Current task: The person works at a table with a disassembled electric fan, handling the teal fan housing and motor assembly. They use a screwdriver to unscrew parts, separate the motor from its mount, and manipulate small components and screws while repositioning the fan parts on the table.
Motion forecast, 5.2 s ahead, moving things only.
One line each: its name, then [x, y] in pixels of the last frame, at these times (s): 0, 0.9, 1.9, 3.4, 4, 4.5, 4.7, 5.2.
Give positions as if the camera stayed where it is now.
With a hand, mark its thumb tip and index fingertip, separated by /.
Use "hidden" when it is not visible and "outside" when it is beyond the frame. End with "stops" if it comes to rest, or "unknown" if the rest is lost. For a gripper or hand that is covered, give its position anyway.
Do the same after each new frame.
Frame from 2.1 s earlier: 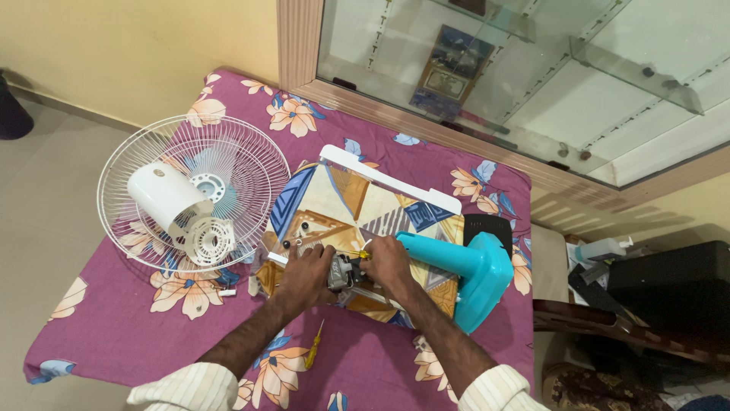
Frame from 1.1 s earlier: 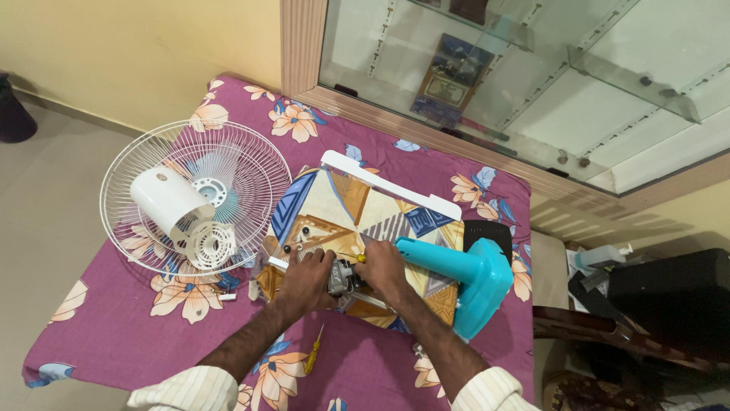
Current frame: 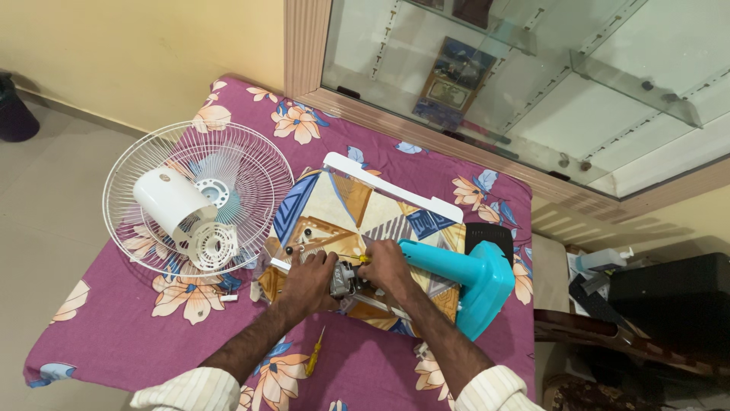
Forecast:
small yellow screwdriver: [360, 259] [363, 258] [326, 236] [390, 280] [386, 277] hidden hidden hidden
right hand: [364, 270]/[369, 262] [363, 266]/[369, 264] [324, 244]/[325, 233] [379, 284]/[381, 280] [378, 280]/[381, 278] [375, 279]/[377, 282] stops

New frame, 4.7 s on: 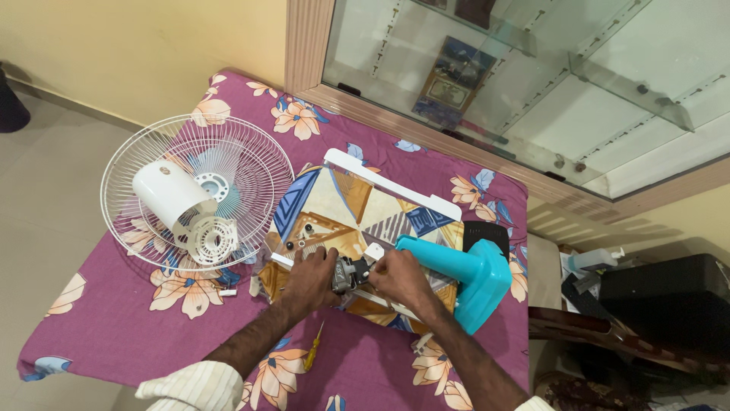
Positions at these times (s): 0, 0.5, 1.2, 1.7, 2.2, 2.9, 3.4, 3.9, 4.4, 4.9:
small yellow screwdriver: hidden hidden hidden hidden hidden hidden hidden hidden [375, 273] [356, 285]
right hand: [374, 276]/[376, 278] [372, 275]/[375, 278] [372, 281]/[373, 280] [367, 277]/[379, 278] [366, 280]/[365, 272] [377, 284]/[375, 278] [366, 286]/[377, 280] [374, 275]/[369, 271] [382, 286]/[383, 269] [357, 285]/[365, 279]

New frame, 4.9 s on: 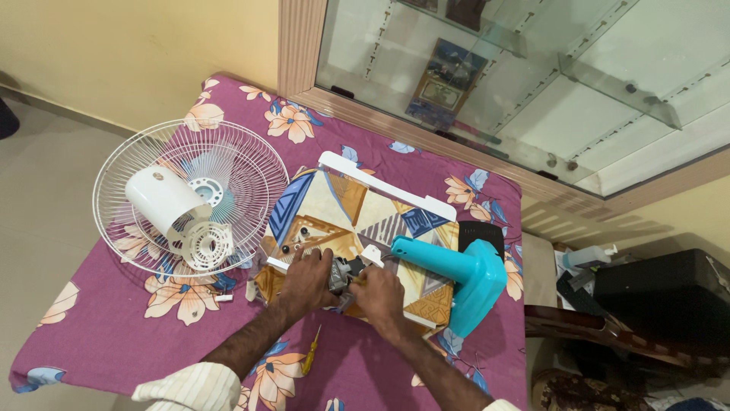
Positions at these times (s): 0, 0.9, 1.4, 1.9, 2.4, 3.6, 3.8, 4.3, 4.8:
small yellow screwdriver: [351, 287] [351, 290] [357, 289] [358, 288] [359, 289] [359, 237] [336, 231] [330, 231] [387, 244]
right hand: [353, 286]/[360, 280] [356, 293]/[360, 282] [354, 287]/[359, 281] [353, 292]/[361, 283] [354, 290]/[361, 281] [344, 242]/[340, 232] [324, 239]/[322, 233] [317, 240]/[314, 234] [371, 246]/[369, 242]

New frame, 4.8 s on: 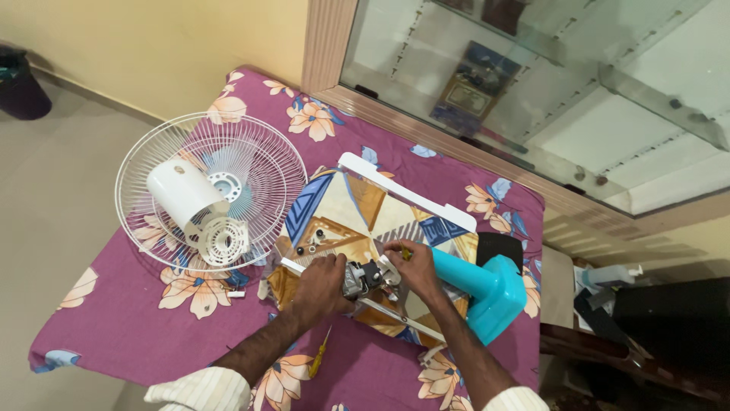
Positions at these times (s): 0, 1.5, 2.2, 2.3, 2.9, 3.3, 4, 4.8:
small yellow screwdriver: [405, 252] [380, 277] [399, 257] [412, 251] [382, 241] [356, 235] [399, 283] [394, 276]
black gearbox cover: [371, 273] [374, 277] [384, 266] [393, 254] [371, 245] [343, 239] [338, 247] [338, 247]
right hand: [388, 253]/[386, 249] [379, 296]/[369, 267] [384, 288]/[374, 253] [388, 273]/[384, 241] [362, 249]/[362, 239] [341, 243]/[342, 234] [378, 286]/[377, 278] [393, 276]/[384, 267]

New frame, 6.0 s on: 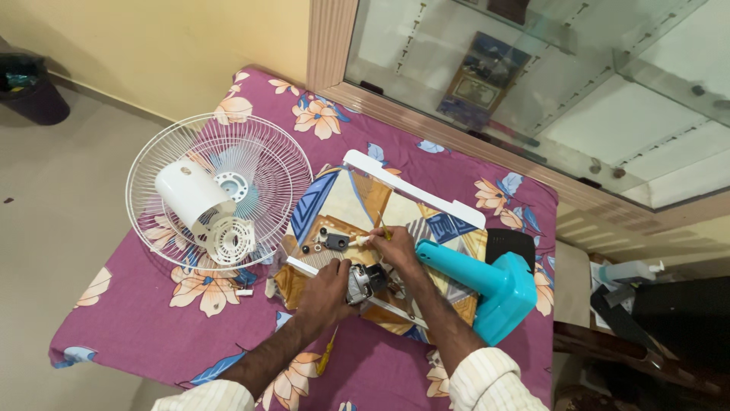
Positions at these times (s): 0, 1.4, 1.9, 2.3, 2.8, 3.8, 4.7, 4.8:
metal fan motor assembly: [360, 282] [372, 301] [372, 299] [368, 298] [361, 294] [355, 264] [370, 276] [372, 277]
small yellow screwdriver: [387, 233] [414, 280] [419, 291] [414, 294] [412, 295] [405, 277] [413, 288] [415, 288]
cream plastic gear shaft: [363, 241] [377, 247] stops
left hand: [358, 313]/[345, 263] [368, 331]/[366, 280] [368, 327]/[368, 276] [354, 322]/[375, 276] [347, 317]/[367, 270] [355, 291]/[354, 242] [359, 300]/[375, 252] [360, 301]/[378, 250]
right hand: [371, 238]/[371, 235] [399, 275]/[392, 282] [407, 289]/[400, 298] [400, 294]/[392, 297] [395, 295]/[390, 290] [386, 278]/[380, 263] [393, 290]/[389, 281] [395, 289]/[394, 280]

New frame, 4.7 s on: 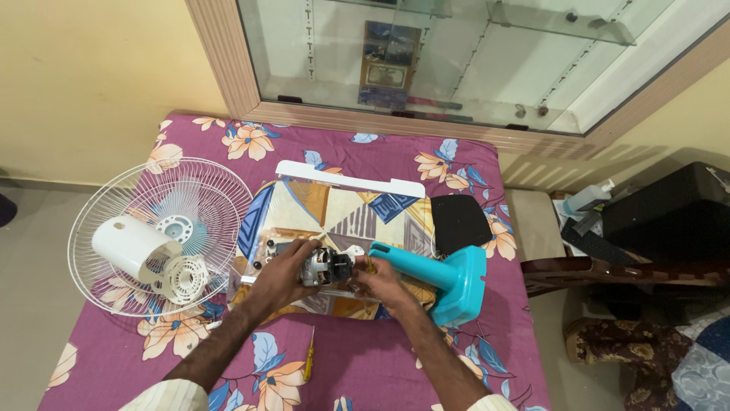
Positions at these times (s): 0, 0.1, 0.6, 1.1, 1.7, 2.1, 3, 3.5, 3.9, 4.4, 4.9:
metal fan motor assembly: [324, 267] [327, 267] [331, 268] [338, 271] [314, 267] [310, 268] [306, 264] [321, 274] [332, 278] [331, 280] [326, 281]
small yellow screwdriver: [371, 266] [372, 266] [384, 265] [376, 266] [365, 262] [364, 263] [365, 256] [369, 258] [380, 251] [380, 257] [380, 266]
left hand: [317, 292]/[318, 243] [318, 293]/[321, 240] [320, 293]/[326, 240] [325, 292]/[335, 246] [311, 290]/[310, 242] [310, 291]/[306, 243] [318, 297]/[304, 242] [320, 289]/[328, 273] [322, 281]/[336, 289] [317, 278]/[330, 288] [316, 275]/[330, 290]
right hand: [352, 274]/[348, 267] [354, 272]/[352, 264] [361, 270]/[359, 254] [358, 270]/[351, 255] [345, 270]/[338, 250] [343, 273]/[340, 254] [337, 263]/[334, 236] [354, 262]/[344, 242] [360, 250]/[354, 241] [364, 256]/[356, 251] [363, 264]/[364, 254]

